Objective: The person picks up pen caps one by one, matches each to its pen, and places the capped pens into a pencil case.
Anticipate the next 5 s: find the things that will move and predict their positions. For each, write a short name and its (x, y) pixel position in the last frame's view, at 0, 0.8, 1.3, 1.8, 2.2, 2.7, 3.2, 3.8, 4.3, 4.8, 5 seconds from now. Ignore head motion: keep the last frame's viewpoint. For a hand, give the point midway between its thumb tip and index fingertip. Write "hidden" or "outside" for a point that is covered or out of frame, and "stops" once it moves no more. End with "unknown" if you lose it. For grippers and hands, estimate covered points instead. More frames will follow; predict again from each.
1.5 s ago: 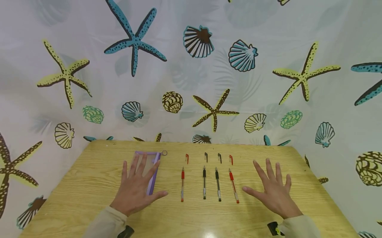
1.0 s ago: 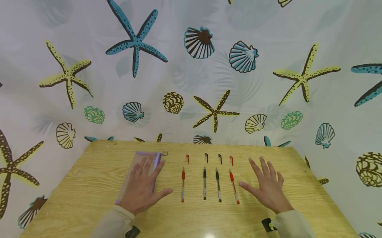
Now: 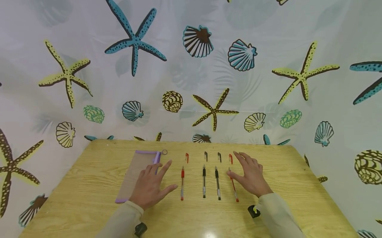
left hand: (176, 171) (179, 171) (181, 172) (183, 173) (184, 174) stops
right hand: (230, 160) (221, 154) (215, 152) (211, 151) (208, 151) (202, 152) (197, 152) (192, 153) (190, 152) stops

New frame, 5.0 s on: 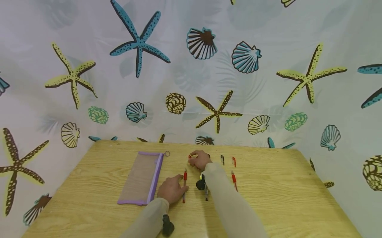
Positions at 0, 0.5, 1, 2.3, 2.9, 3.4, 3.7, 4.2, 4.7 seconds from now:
red gel pen: (184, 185) (183, 184) (184, 184) (184, 179) (182, 178) stops

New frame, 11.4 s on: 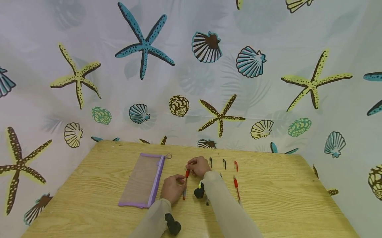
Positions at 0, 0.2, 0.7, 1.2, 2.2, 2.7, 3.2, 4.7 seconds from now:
left hand: (188, 178) (188, 177) (188, 174) (194, 171) (207, 179) (209, 178) (209, 179) (209, 186)
right hand: (188, 162) (188, 162) (191, 159) (196, 155) (208, 153) (210, 154) (211, 155) (212, 163)

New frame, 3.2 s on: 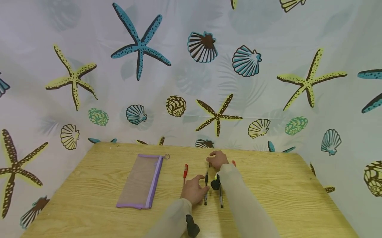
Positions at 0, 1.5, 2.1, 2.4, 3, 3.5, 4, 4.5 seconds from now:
black gel pen: (206, 187) (205, 187) (205, 186) (204, 185) (203, 182) (203, 180) stops
black pen cap: (209, 163) (207, 160) (207, 159) (207, 158) (207, 156) (207, 155) (207, 156) (206, 158)
left hand: (207, 179) (207, 185) (208, 188) (207, 188) (205, 183) (204, 178) stops
right hand: (209, 155) (209, 162) (209, 161) (208, 160) (205, 154) stops

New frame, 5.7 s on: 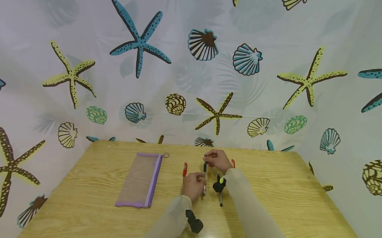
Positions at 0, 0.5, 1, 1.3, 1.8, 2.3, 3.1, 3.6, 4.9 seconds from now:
black pen cap: (205, 160) (205, 160) (205, 160) (205, 160) (205, 160) (205, 160) (204, 163) (203, 166) (203, 168)
right hand: (205, 155) (205, 155) (204, 156) (204, 156) (204, 156) (203, 155) (202, 157) (202, 160) (200, 163)

